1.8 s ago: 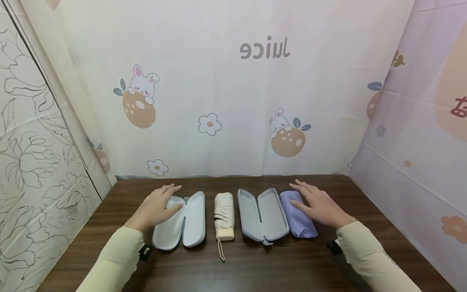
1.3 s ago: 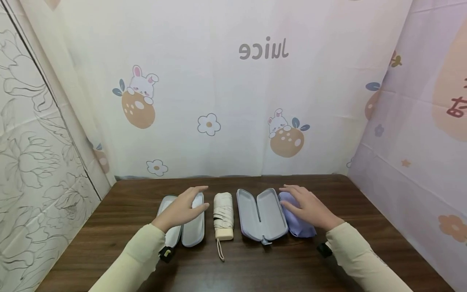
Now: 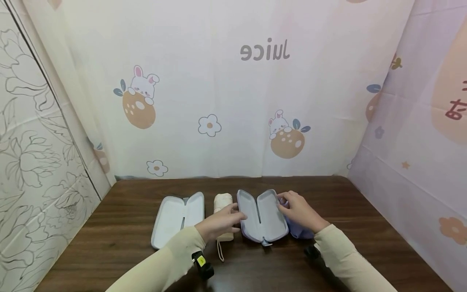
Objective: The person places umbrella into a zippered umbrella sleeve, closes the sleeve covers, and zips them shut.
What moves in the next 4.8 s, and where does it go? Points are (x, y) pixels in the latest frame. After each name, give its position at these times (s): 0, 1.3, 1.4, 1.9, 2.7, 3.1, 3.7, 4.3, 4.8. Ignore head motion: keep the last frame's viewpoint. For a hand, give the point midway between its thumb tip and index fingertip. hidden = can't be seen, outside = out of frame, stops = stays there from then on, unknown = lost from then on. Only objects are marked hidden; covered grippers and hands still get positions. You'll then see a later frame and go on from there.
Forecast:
folded purple umbrella: (297, 217) (297, 217) (297, 217) (297, 217) (297, 217) (297, 215) (297, 214) (299, 204) (291, 202)
left hand: (249, 212) (257, 207) stops
right hand: (285, 203) (287, 205) (287, 205) (288, 207) (303, 205) (306, 206) (306, 209) (309, 197) (301, 195)

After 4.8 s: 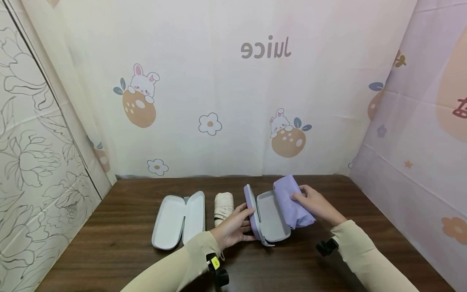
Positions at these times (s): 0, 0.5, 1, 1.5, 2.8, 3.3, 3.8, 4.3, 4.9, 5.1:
purple zippered umbrella case: (264, 216) (263, 216) (263, 217) (265, 216) (271, 213) (276, 213) stops
folded purple umbrella: (293, 202) (279, 210) (275, 213) (275, 215) (283, 220) (287, 238) hidden hidden hidden hidden
right hand: (302, 194) (287, 201) (283, 204) (284, 207) (287, 208) (290, 209) (293, 209) (291, 211) (287, 215) (287, 213)

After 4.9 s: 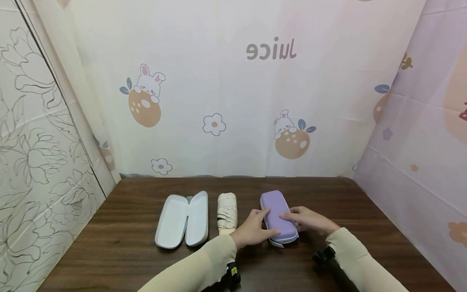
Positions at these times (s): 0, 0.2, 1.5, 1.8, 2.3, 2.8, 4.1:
purple zippered umbrella case: (279, 217) (279, 217) (277, 212) (275, 210) (273, 209) (268, 203) (256, 193)
left hand: (282, 221) (282, 221) (272, 208) (272, 208) (270, 207) (265, 201) (256, 194)
right hand: (290, 217) (290, 215) (286, 204) (282, 204) (280, 201) (284, 187) (271, 198)

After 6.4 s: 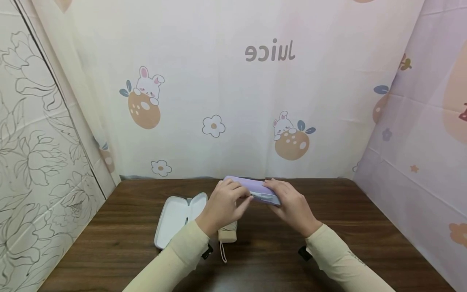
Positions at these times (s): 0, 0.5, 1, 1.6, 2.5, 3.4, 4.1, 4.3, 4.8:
left hand: (257, 199) (251, 198) (239, 196) (232, 194) (228, 194) (234, 188) (242, 190) (245, 191) (249, 192)

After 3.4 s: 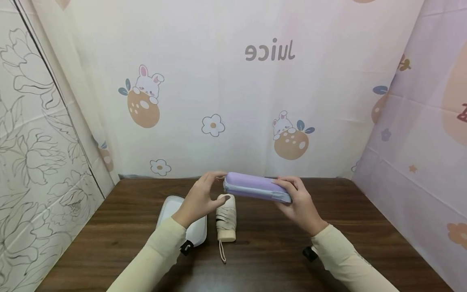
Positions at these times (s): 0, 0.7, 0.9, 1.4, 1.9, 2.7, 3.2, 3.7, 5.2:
purple zippered umbrella case: (258, 187) (255, 190) (254, 190) (252, 190) (248, 190) (248, 188) (250, 187) (251, 186) (255, 181)
left hand: (234, 187) (242, 190) (244, 190) (249, 192) (251, 191) (257, 195) (264, 201) (264, 195) (255, 190)
right hand: (280, 192) (278, 191) (276, 192) (272, 189) (262, 190) (260, 188) (260, 186) (261, 185) (267, 184)

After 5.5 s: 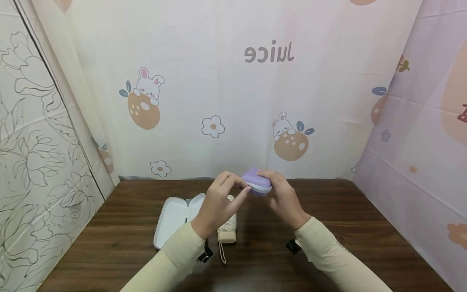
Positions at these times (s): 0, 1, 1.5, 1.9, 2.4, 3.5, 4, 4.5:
left hand: (254, 190) (247, 186) (244, 185) (243, 184) (243, 185) (245, 185) (247, 184) (240, 182)

